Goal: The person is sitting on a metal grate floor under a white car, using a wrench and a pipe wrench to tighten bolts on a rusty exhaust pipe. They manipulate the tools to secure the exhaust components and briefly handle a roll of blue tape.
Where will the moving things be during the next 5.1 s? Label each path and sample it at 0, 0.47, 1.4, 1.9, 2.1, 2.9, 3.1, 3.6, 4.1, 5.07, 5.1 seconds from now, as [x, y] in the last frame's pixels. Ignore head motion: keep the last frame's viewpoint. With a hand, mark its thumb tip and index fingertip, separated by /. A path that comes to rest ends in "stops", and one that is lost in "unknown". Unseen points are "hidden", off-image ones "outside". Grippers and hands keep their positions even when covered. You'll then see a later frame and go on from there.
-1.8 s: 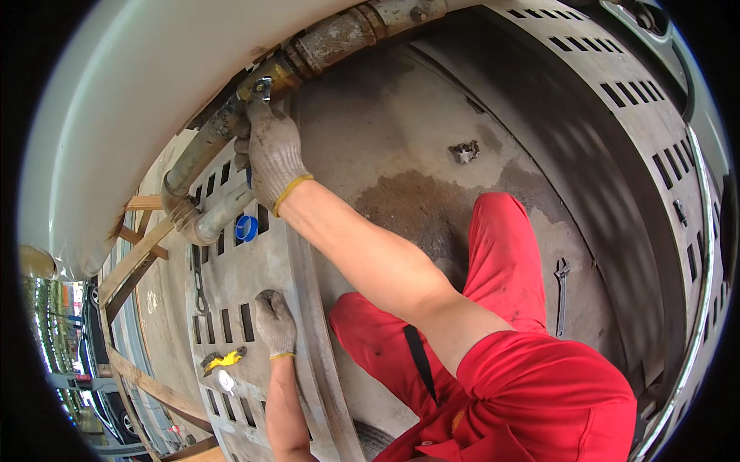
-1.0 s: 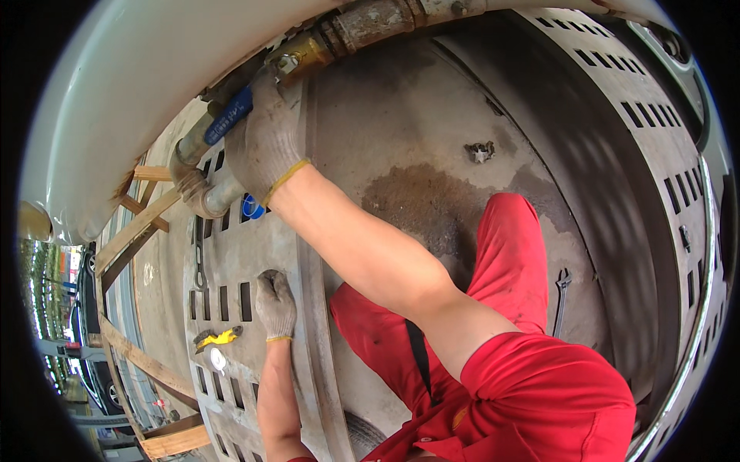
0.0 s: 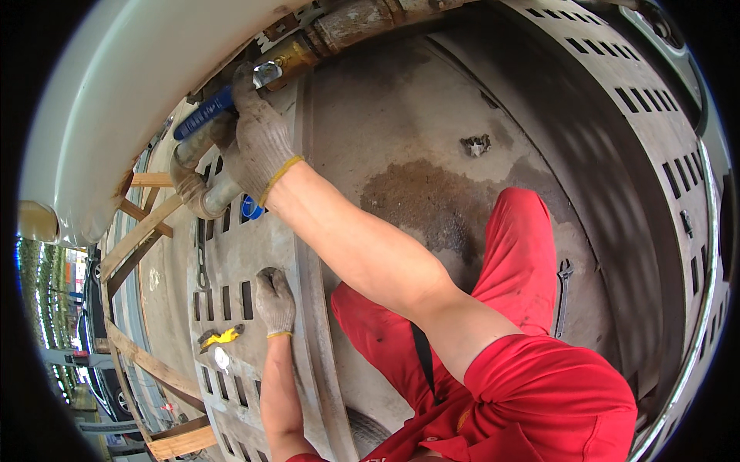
blue valve lever handle: [215, 106] [245, 56] [248, 48] [231, 70] [227, 81] [254, 86] [267, 77] [275, 83] [255, 79] [280, 84] [282, 83]
left hand: [277, 274]/[275, 273] [277, 273]/[275, 274] [275, 277]/[273, 277] [272, 274]/[271, 272] [247, 251]/[247, 241] [252, 81]/[241, 59] [256, 71]/[252, 81] [264, 81]/[266, 98] [245, 85]/[240, 92] [267, 104]/[268, 110] [269, 98]/[276, 109]
right hand: [248, 71]/[228, 90] [250, 47]/[230, 50] [265, 50]/[245, 46] [254, 66]/[240, 62] [258, 70]/[246, 72] [318, 50]/[324, 52] outside outside outside outside outside

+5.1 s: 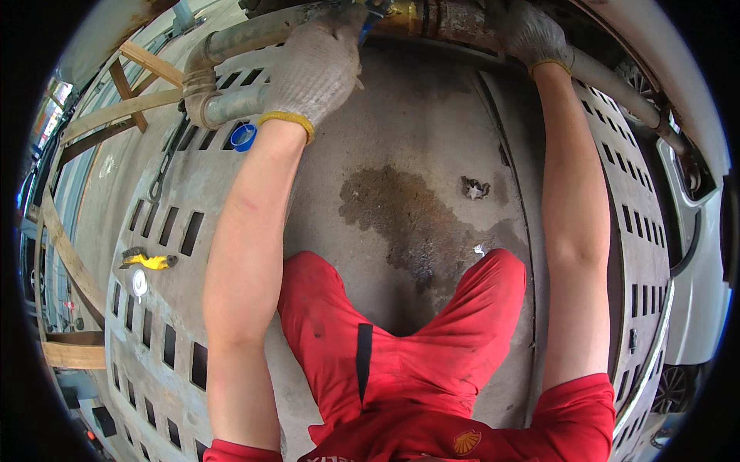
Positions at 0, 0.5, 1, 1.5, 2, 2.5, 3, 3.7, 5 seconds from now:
blue valve lever handle: [365, 28] [381, 33] [372, 24] [374, 31] [387, 41] [464, 44] [449, 23] [427, 12] hidden
left hand: [346, 32]/[339, 48] [374, 21]/[367, 46] [367, 12]/[347, 27] [367, 14]/[352, 32] [366, 23]/[384, 33] [401, 12]/[415, 13] [411, 10]/[427, 14] outside outside
right hand: outside [487, 0]/outside [486, 5]/outside [485, 11]/outside [479, 5]/outside [473, 6]/outside [488, 20]/outside [425, 27]/[437, 7] [438, 18]/outside

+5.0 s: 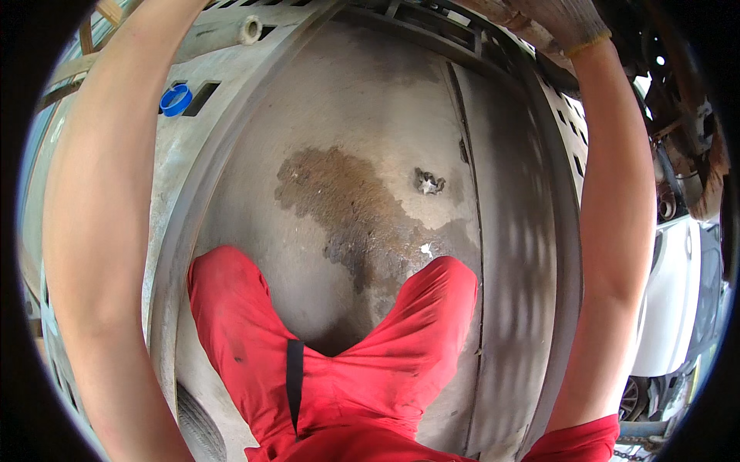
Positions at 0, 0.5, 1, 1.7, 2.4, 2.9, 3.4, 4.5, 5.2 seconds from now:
right hand: outside outside outside/[407, 1] outside/[313, 1] outside outside outside outside outside

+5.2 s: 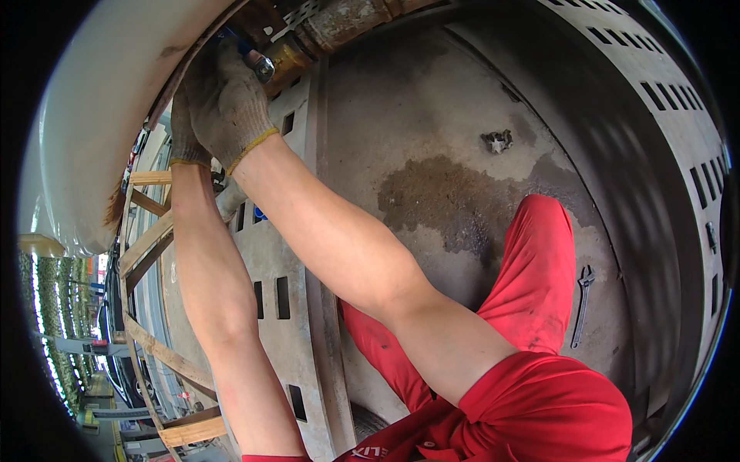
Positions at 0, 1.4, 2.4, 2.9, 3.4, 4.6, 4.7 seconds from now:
blue valve lever handle: [240, 49] [241, 47] [239, 56] [265, 51] [278, 42] [274, 39] [273, 38]
right hand: [232, 42]/[216, 34] [227, 42]/[216, 51] [279, 71]/[312, 34] [272, 82]/[304, 33] [267, 75]/[279, 1] [259, 75]/[249, 21] [258, 79]/[249, 29]

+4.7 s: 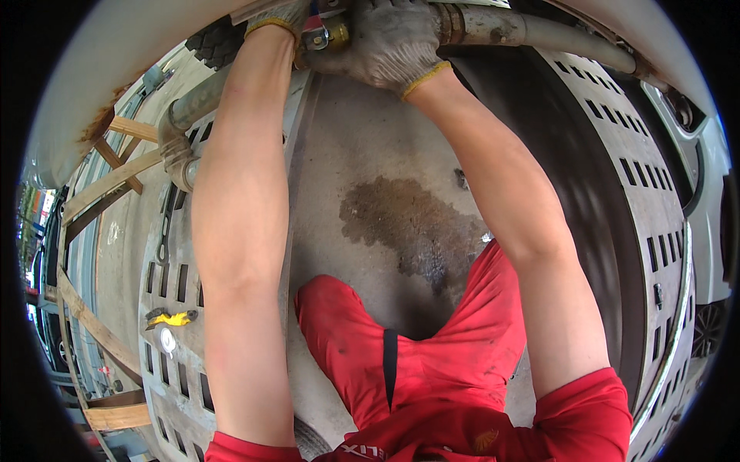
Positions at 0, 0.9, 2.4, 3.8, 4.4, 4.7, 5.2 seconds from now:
blue valve lever handle: [313, 14] [289, 1] hidden hidden hidden hidden outside
left hand: outside outside [163, 108]/[153, 80] [304, 67]/[288, 41] [292, 37]/[299, 13] [290, 9]/outside outside
right hand: [307, 46]/outside [311, 48]/[361, 0] [301, 52]/outside [322, 66]/[347, 9] [319, 68]/[348, 12] [312, 70]/[345, 15] [327, 49]/[368, 7]

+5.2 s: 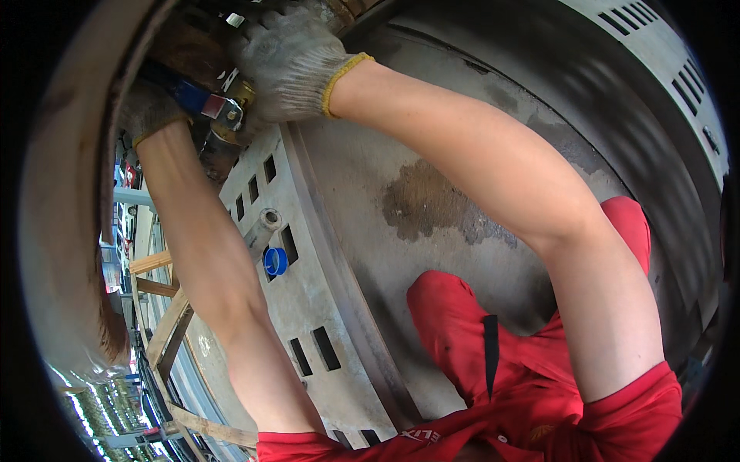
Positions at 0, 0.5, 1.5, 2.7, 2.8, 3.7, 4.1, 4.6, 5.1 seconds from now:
blue valve lever handle: [185, 91] [206, 86] [210, 115] [235, 50] [217, 71] hidden hidden [244, 29] [225, 55]
left hand: [156, 33]/[145, 29] [156, 34]/[143, 36] [228, 182]/[231, 159] [235, 61]/[228, 58] [183, 68]/[192, 58] [199, 56]/[183, 47] [230, 22]/[212, 17] [206, 46]/[205, 39] [187, 74]/[188, 60]
right hand: [251, 113]/[255, 48] [250, 112]/[237, 30] [268, 127]/[255, 67] [255, 73]/[244, 60] [235, 89]/[228, 72] [276, 41]/[239, 52] [279, 49]/[246, 44] [286, 38]/[252, 47] [282, 42]/[249, 41]

